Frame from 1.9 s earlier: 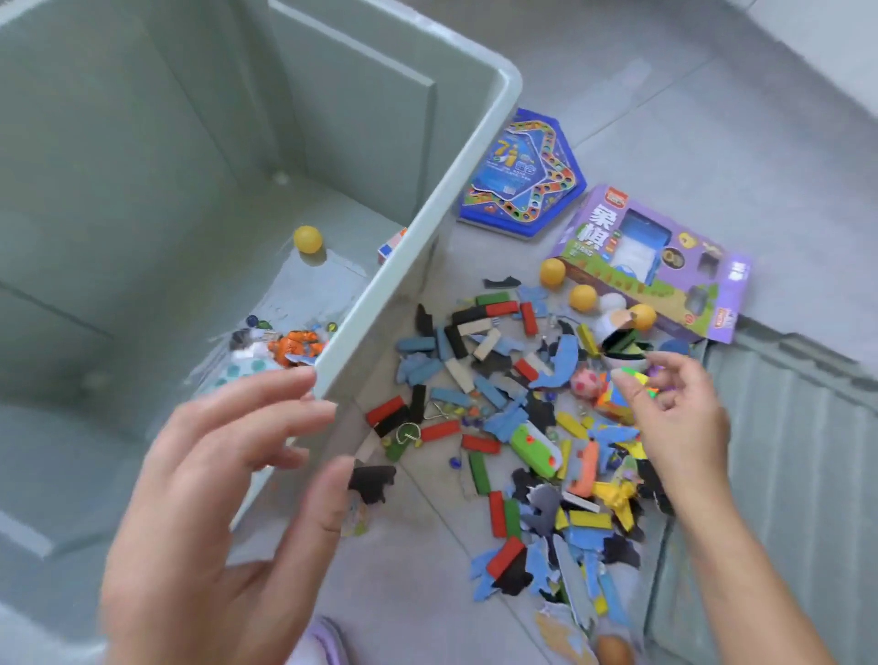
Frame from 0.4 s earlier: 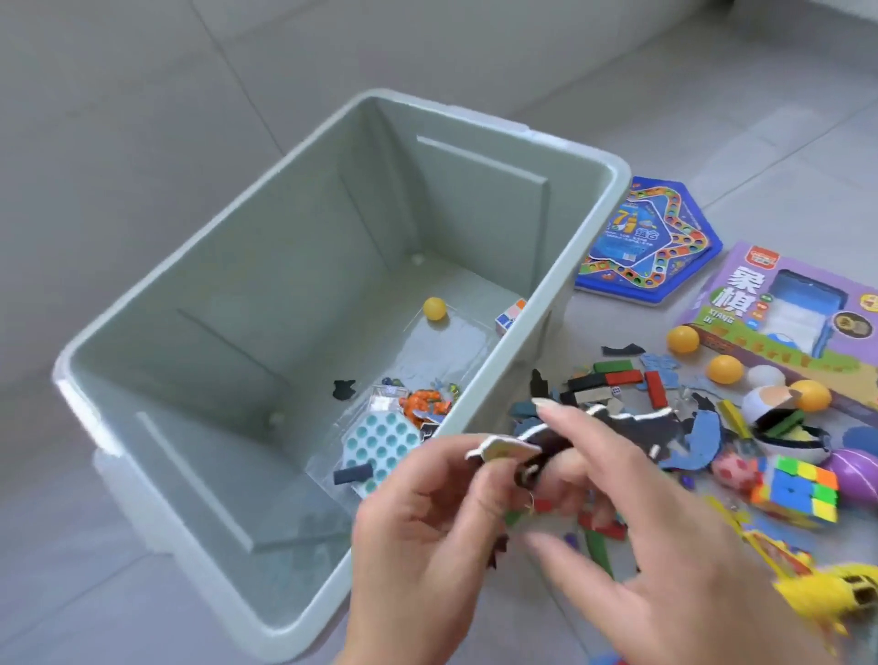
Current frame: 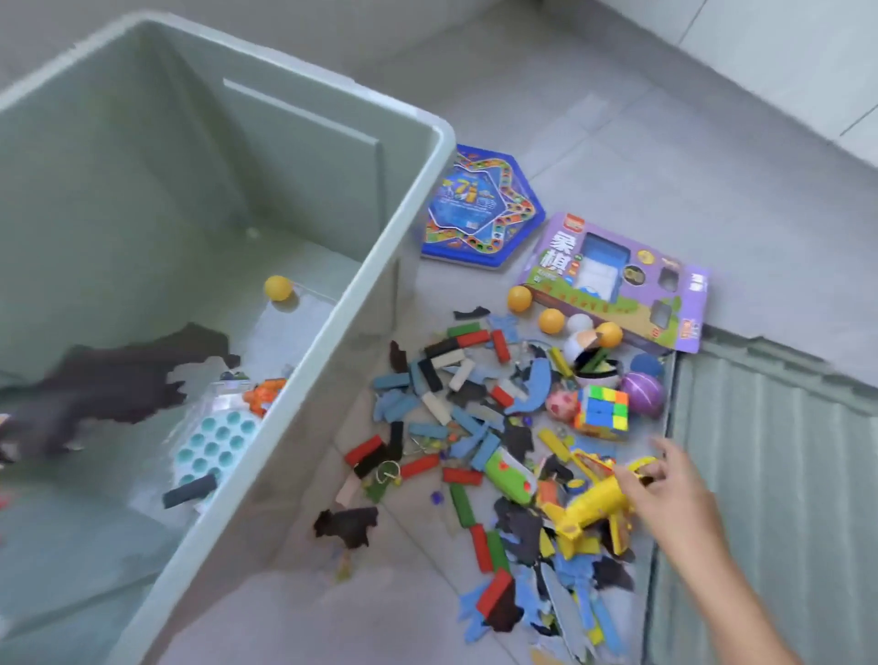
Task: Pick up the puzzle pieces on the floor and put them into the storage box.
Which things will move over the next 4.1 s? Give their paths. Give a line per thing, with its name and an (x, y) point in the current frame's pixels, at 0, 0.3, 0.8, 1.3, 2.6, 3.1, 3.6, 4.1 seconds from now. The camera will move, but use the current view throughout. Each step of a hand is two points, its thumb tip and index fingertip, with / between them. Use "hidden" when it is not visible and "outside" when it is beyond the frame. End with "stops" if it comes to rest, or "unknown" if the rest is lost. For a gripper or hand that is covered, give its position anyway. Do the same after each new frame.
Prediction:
long black puzzle piece: (260, 442) (204, 458) stops
yellow toy airplane: (597, 503) (585, 473) (573, 439) (249, 422) hidden hidden hidden hidden
bunch of blue and black puzzle pieces: (494, 609) (494, 609) (494, 609) hidden (481, 611) (485, 607) (496, 595) (528, 527)
small colorful puzzle piece: (343, 565) (343, 565) (343, 565) (343, 565) (343, 565) (354, 570) (365, 575) (376, 580)

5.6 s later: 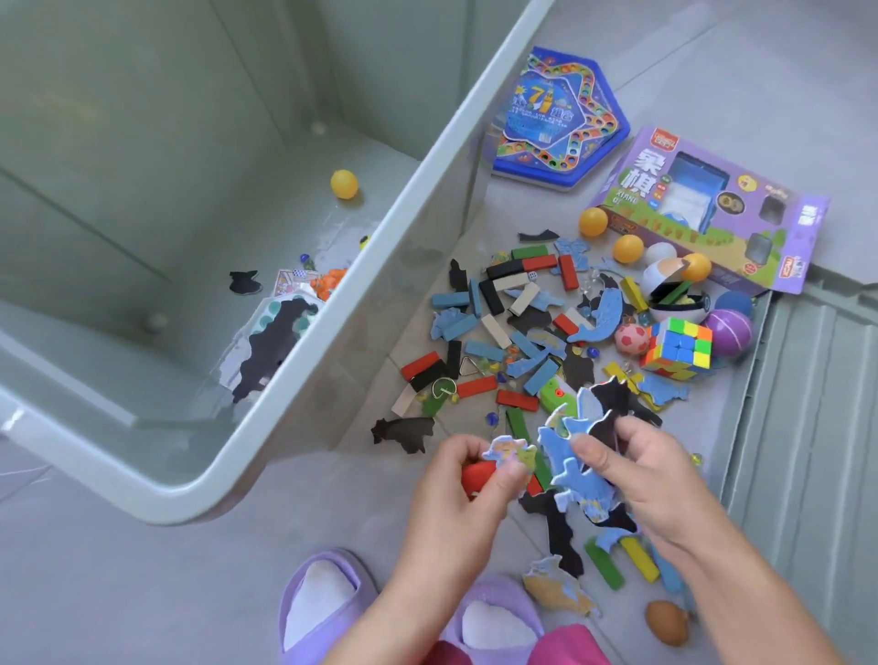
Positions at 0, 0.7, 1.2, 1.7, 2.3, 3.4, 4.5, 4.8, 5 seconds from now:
bunch of blue and black puzzle pieces: (583, 452) (270, 273) hidden hidden hidden hidden hidden hidden hidden
red wooden block: (479, 477) (253, 343) hidden hidden hidden hidden hidden hidden hidden
tan animal puzzle piece: (556, 590) (556, 590) (556, 590) (592, 584) (568, 568) outside hidden hidden hidden
bunch of green and yellow blocks with a blue puzzle piece: (617, 558) (617, 558) (617, 558) (617, 558) (588, 518) (251, 174) (286, 305) stops
brown toy egg with puzzle pieces: (667, 623) hidden hidden hidden hidden hidden (659, 606) (649, 569) (597, 498)
left hand: (533, 466)/(504, 463) (201, 280)/(158, 244) (524, 526)/(528, 479) (519, 586)/(537, 548) (539, 616)/(536, 537) (156, 221)/(86, 191) (440, 483)/(426, 415) (400, 484)/(406, 421) (422, 493)/(404, 437)
right hand: (582, 454)/(567, 436) (242, 179)/(317, 133) (585, 597)/(621, 538) (590, 581)/(633, 519) (583, 556)/(600, 515) (141, 157)/(167, 155) (697, 630)/(706, 595) (626, 541)/(636, 520) (578, 490)/(587, 473)

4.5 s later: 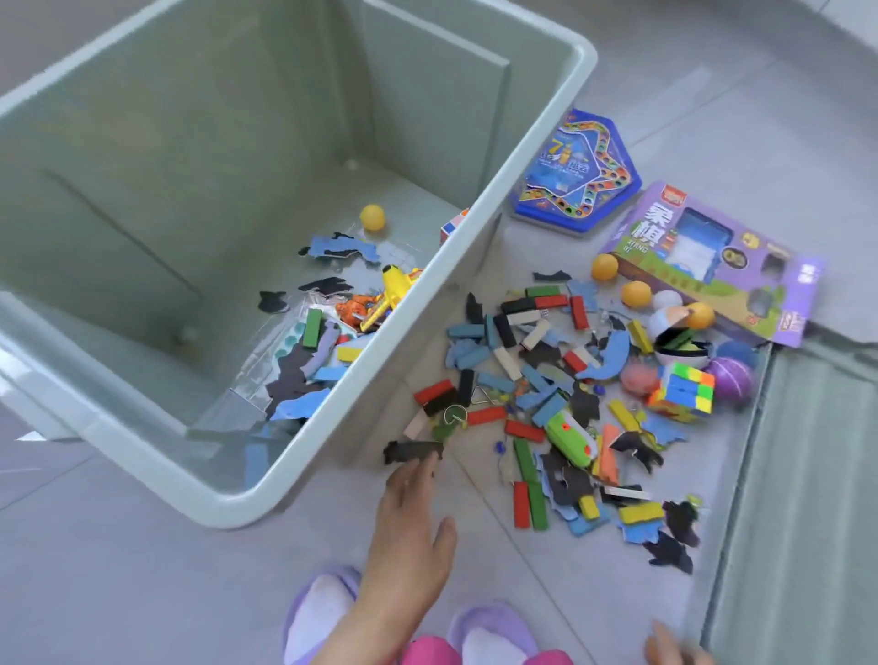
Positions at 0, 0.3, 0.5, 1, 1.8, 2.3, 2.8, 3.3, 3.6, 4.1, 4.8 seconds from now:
black animal puzzle piece: (412, 451) (422, 456) (425, 459) (428, 477) (427, 488) (426, 489) (461, 467) (254, 291) hidden hidden hidden
brown toy egg with puzzle pieces: (658, 650) (649, 611) (602, 536) (568, 486) (533, 489) (549, 482) (545, 448) (325, 316) hidden hidden hidden
pair of red and green blocks: (530, 505) (530, 505) (530, 505) (530, 505) (530, 505) (530, 505) (530, 505) (530, 505) (530, 505) (530, 505) (477, 499)
blue puzzle piece with a green block: hidden hidden hidden hidden hidden (511, 501) (511, 501) (511, 501) (511, 501) (531, 504) (540, 493)
left hand: (452, 510)/(442, 443) (408, 508)/(417, 446) (429, 519)/(414, 462) (411, 491)/(408, 471) (413, 499)/(407, 485) (412, 499)/(407, 486) (480, 496)/(468, 491) (275, 315)/(225, 263) (392, 404)/(384, 376) (509, 558)/(491, 500) (475, 519)/(468, 493)
right hand: outside/(705, 643) (626, 581)/(637, 561) (583, 526)/(592, 510) (539, 499)/(572, 451) (508, 498)/(532, 462) (542, 485)/(536, 470) (515, 440)/(515, 428) (310, 326)/(301, 256) (526, 391)/(541, 357) (509, 549)/(531, 496) (539, 526)/(544, 502)

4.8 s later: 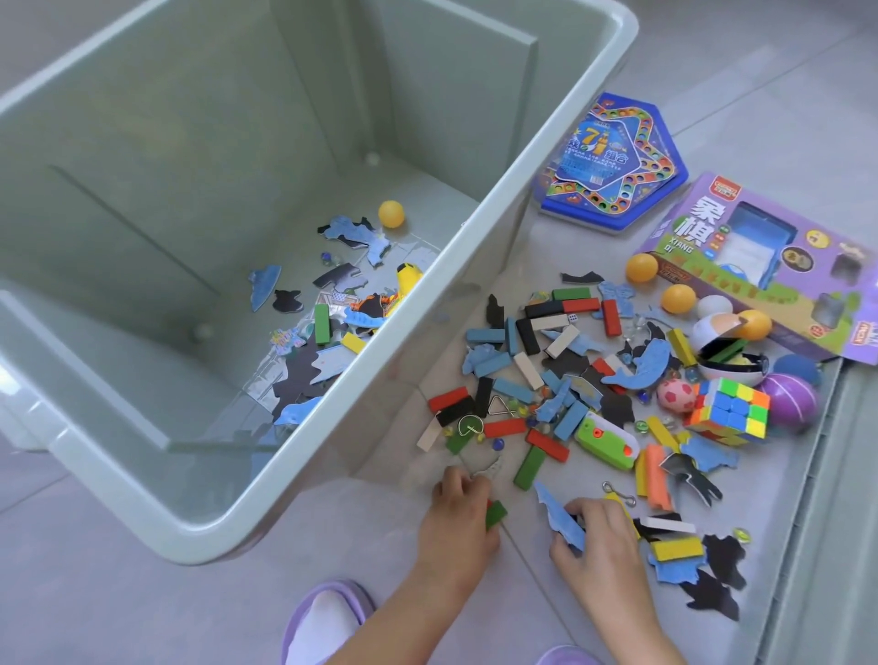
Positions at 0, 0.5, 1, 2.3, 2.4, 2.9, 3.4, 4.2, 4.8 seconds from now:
pair of red and green blocks: (492, 514) (477, 512) (287, 325) (334, 350) stops
blue puzzle piece with a green block: (560, 517) (508, 445) (370, 276) hidden hidden hidden hidden hidden hidden
blue glass marble: (498, 444) (498, 444) (498, 444) (483, 452) (380, 360) hidden hidden hidden hidden
yellow glass marble: hidden hidden (275, 512) (154, 341) (146, 329) hidden hidden hidden hidden
bunch of yellow, blue, white and black blocks: (664, 537) (664, 537) (664, 537) (664, 537) (664, 537) (664, 537) (641, 537) (582, 534) (552, 532)
left hand: (489, 538)/(482, 510) (496, 520)/(483, 487) (279, 346)/(184, 261) (352, 463)/(385, 478) (218, 341)/(212, 312) (515, 502)/(527, 456) (529, 610)/(546, 567) (538, 561)/(535, 504) (528, 540)/(523, 515)
right hand: (559, 551)/(565, 525) (515, 461)/(526, 438) (456, 337)/(464, 282) (458, 449)/(450, 426) (348, 365)/(343, 325) (644, 519)/(679, 485) (602, 579)/(631, 514) (585, 569)/(605, 509) (549, 558)/(557, 499)

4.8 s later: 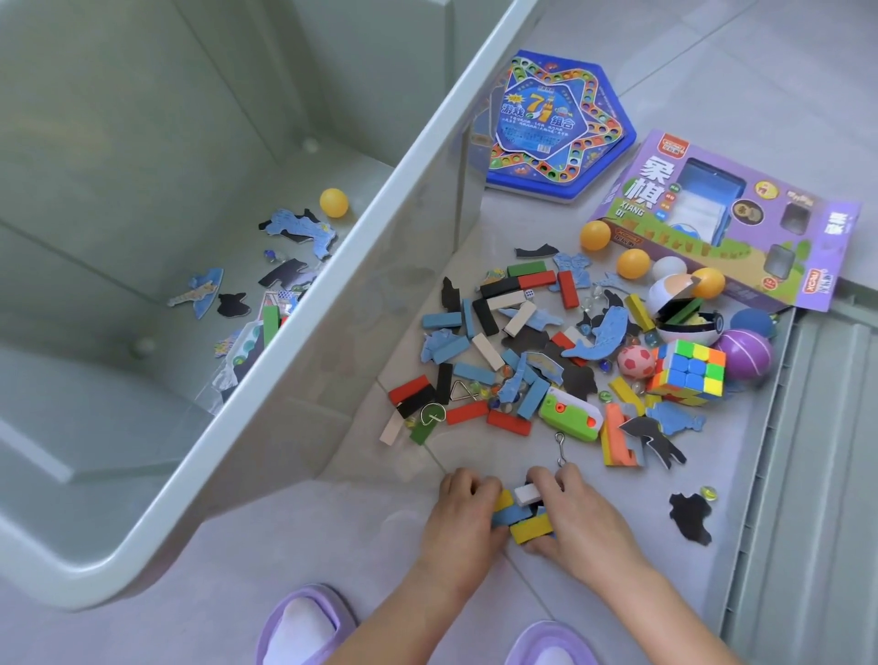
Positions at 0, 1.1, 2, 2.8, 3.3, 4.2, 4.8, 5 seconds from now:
black whale puzzle piece: hidden (392, 526) (542, 530) (664, 496) (661, 489) (612, 490) (271, 311) (256, 368)
small yellowish marble: hidden hidden hidden hidden hidden (389, 468) (54, 333) hidden
left hand: (500, 522)/(494, 498) (344, 419)/(317, 325) (466, 526)/(458, 477) (437, 424)/(422, 381) (410, 419)/(410, 410) (406, 466)/(412, 452) (143, 341)/(67, 273) (113, 344)/(12, 267)
right hand: (521, 537)/(526, 478) (266, 412)/(245, 323) (538, 574)/(555, 519) (662, 537)/(670, 521) (647, 512)/(645, 502) (575, 500)/(578, 509) (142, 335)/(162, 219) (342, 303)/(367, 230)

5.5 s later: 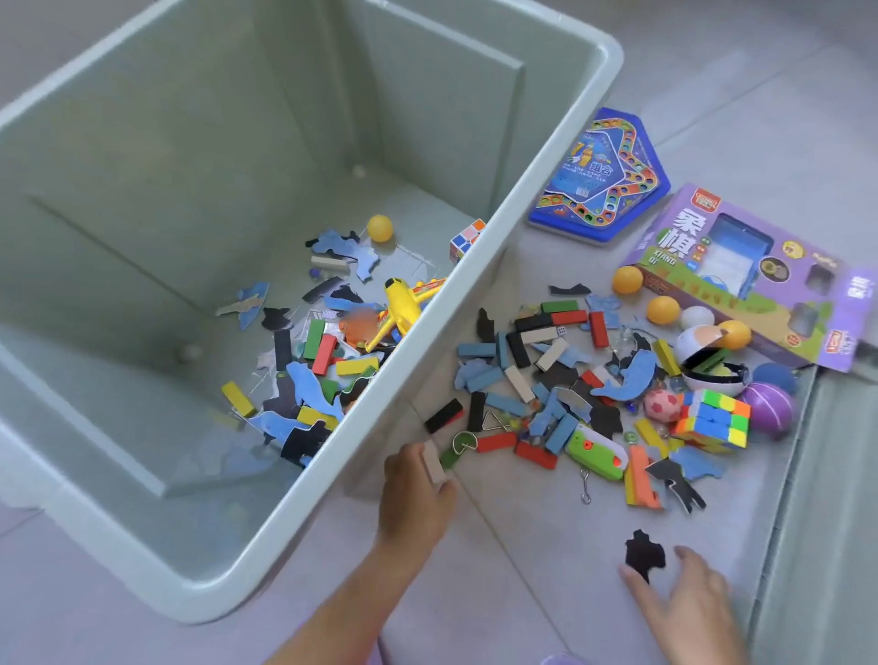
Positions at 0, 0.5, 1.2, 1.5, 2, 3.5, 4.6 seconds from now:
small rounded black puzzle piece: (643, 554) (572, 532) (495, 339) (355, 374) (355, 374) hidden hidden
pair of green and white blocks: (440, 459) (449, 450) (320, 362) (304, 394) (288, 427) stops
pair of red blocks: (516, 447) (516, 447) (516, 447) (516, 447) (516, 447) (506, 455) (512, 482)
left hand: (448, 478)/(428, 445) (433, 454)/(439, 435) (304, 400)/(306, 363) (290, 371)/(246, 300) (487, 473)/(484, 405) (468, 431)/(470, 422) (493, 446)/(485, 435)
right hand: (619, 582)/(673, 560) (562, 535)/(576, 515) (501, 348)/(509, 306) (402, 352)/(417, 269) (554, 484)/(570, 444) (513, 479)/(526, 444) (513, 485)/(513, 464)

